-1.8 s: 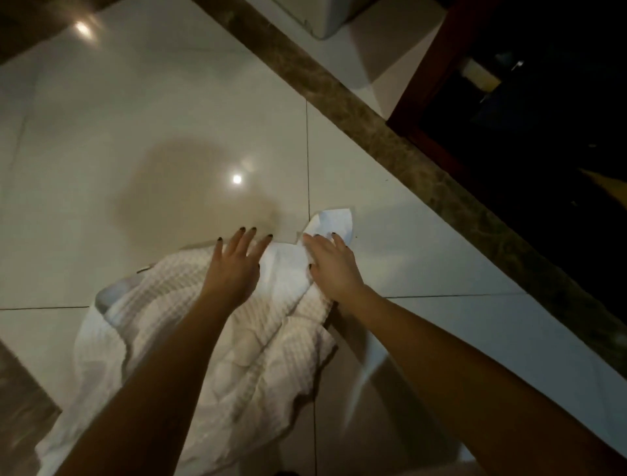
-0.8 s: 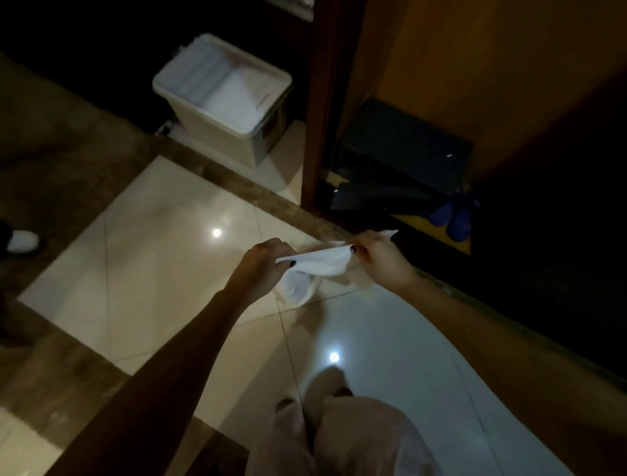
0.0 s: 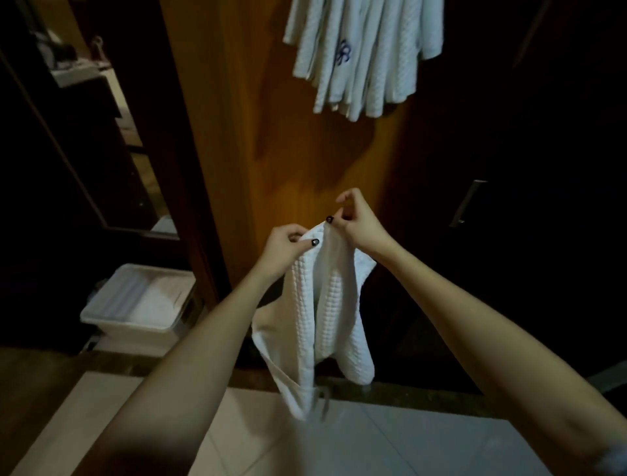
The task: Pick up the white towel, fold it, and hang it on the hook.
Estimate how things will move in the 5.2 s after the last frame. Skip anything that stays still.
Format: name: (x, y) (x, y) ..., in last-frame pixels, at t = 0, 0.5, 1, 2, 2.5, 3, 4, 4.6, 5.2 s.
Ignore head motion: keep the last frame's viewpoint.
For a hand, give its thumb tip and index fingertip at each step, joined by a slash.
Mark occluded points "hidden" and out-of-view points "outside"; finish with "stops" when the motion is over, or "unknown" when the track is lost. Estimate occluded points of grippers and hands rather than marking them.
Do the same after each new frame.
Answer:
white textured towel: (315, 309) (378, 224) (383, 154) (400, 195) (373, 200) (386, 194) (355, 165) (412, 185) (379, 180)
left hand: (315, 244)/(315, 241) (378, 116)/(379, 109) (378, 64)/(388, 55) (426, 108)/(429, 74) (436, 60)/(432, 67) (411, 59)/(421, 33) (325, 24)/(333, 21) (411, 103)/(405, 81) (420, 98)/(424, 85)
right hand: (333, 216)/(335, 204) (422, 163)/(432, 133) (484, 89)/(476, 86) (431, 81)/(458, 47) (426, 139)/(420, 147) (437, 83)/(438, 55) (447, 134)/(451, 138) (441, 66)/(421, 59) (442, 110)/(434, 92)

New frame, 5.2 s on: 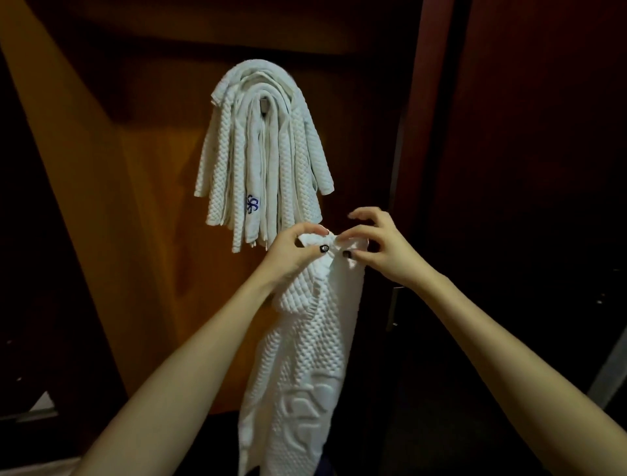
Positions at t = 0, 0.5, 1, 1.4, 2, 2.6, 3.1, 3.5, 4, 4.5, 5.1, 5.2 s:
white textured towel: (306, 358) (289, 373) (320, 375) (295, 371) (300, 375) (332, 385) (281, 364) (260, 376) (326, 381) (333, 384) (297, 379) (301, 375)
left hand: (327, 246)/(327, 235) (288, 256)/(296, 249) (316, 270)/(306, 250) (297, 263)/(299, 255) (273, 257)/(273, 257) (292, 275)/(289, 272) (291, 262)/(291, 259) (246, 265)/(244, 264) (247, 301)/(242, 298) (265, 284)/(261, 281) (247, 254)/(246, 253) (244, 253)/(244, 248)
right hand: (348, 254)/(337, 241) (308, 251)/(314, 252) (316, 239)/(319, 251) (320, 247)/(321, 253) (332, 244)/(330, 243) (357, 268)/(362, 272) (346, 302)/(360, 308) (325, 288)/(329, 297) (335, 253)/(334, 253) (364, 254)/(364, 255) (357, 255)/(372, 257) (357, 252)/(368, 249)

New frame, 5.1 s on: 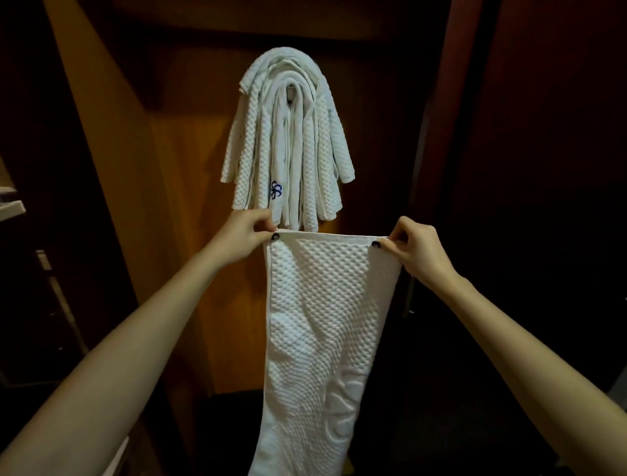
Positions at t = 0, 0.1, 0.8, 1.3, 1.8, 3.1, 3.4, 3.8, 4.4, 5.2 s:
white textured towel: (318, 353) (322, 350) (341, 347) (329, 347) (339, 346) (325, 357) (320, 357) (314, 356) (320, 353) (331, 345)
left hand: (273, 236)/(272, 234) (270, 235)/(270, 230) (272, 236)/(290, 238) (281, 238)/(291, 233) (274, 231)/(272, 226) (320, 248)/(319, 239) (331, 244)/(329, 236) (321, 239)/(327, 229) (314, 243)/(317, 226) (310, 231)/(309, 192)
right hand: (378, 240)/(393, 242) (379, 237)/(390, 234) (377, 240)/(385, 246) (387, 250)/(391, 254) (385, 229)/(401, 237) (344, 269)/(339, 254) (334, 248)/(340, 248) (331, 235)/(336, 236) (343, 261)/(363, 260) (341, 212)/(343, 205)

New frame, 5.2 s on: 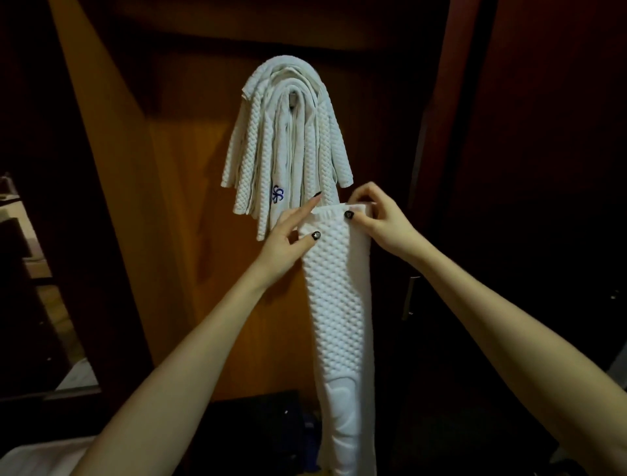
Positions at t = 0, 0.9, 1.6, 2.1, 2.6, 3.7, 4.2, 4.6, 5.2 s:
white textured towel: (341, 343) (369, 334) (367, 310) (377, 285) (358, 259) (307, 174) (302, 68) (286, 35) (297, 55)
left hand: (318, 232)/(318, 194) (365, 264)/(370, 239) (346, 201)/(347, 176) (353, 197)/(350, 166) (345, 181)/(351, 141) (262, 98)/(258, 69) (233, 39)/(229, 18) (226, 36)/(222, 19) (228, 63)/(235, 63)
right hand: (348, 213)/(350, 206) (411, 177)/(406, 150) (387, 253)/(385, 218) (387, 211)/(387, 172) (375, 178)/(385, 137) (332, 177)/(323, 152) (339, 60)/(325, 41) (317, 28)/(309, 15) (328, 70)/(325, 69)

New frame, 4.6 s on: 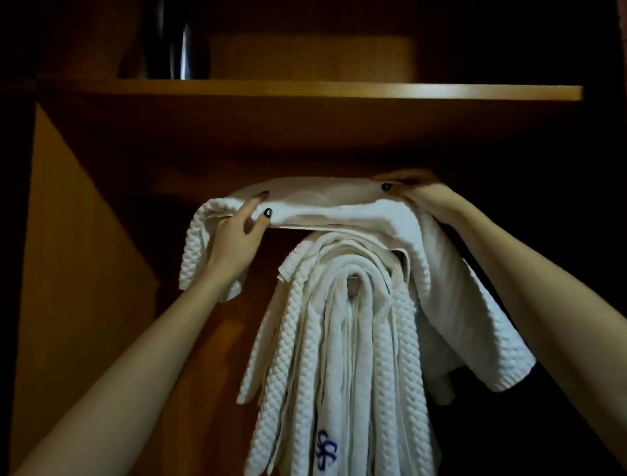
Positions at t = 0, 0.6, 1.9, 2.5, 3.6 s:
white textured towel: (343, 203) (357, 223) stops
left hand: (264, 210)/(263, 193) (264, 241)/(275, 237) (277, 285)/(271, 251) (263, 304)/(280, 267) (265, 321)/(266, 298)
right hand: (384, 192)/(373, 179) (399, 235)/(394, 234) (406, 259)/(399, 227) (410, 263)/(398, 237) (428, 347)/(409, 317)

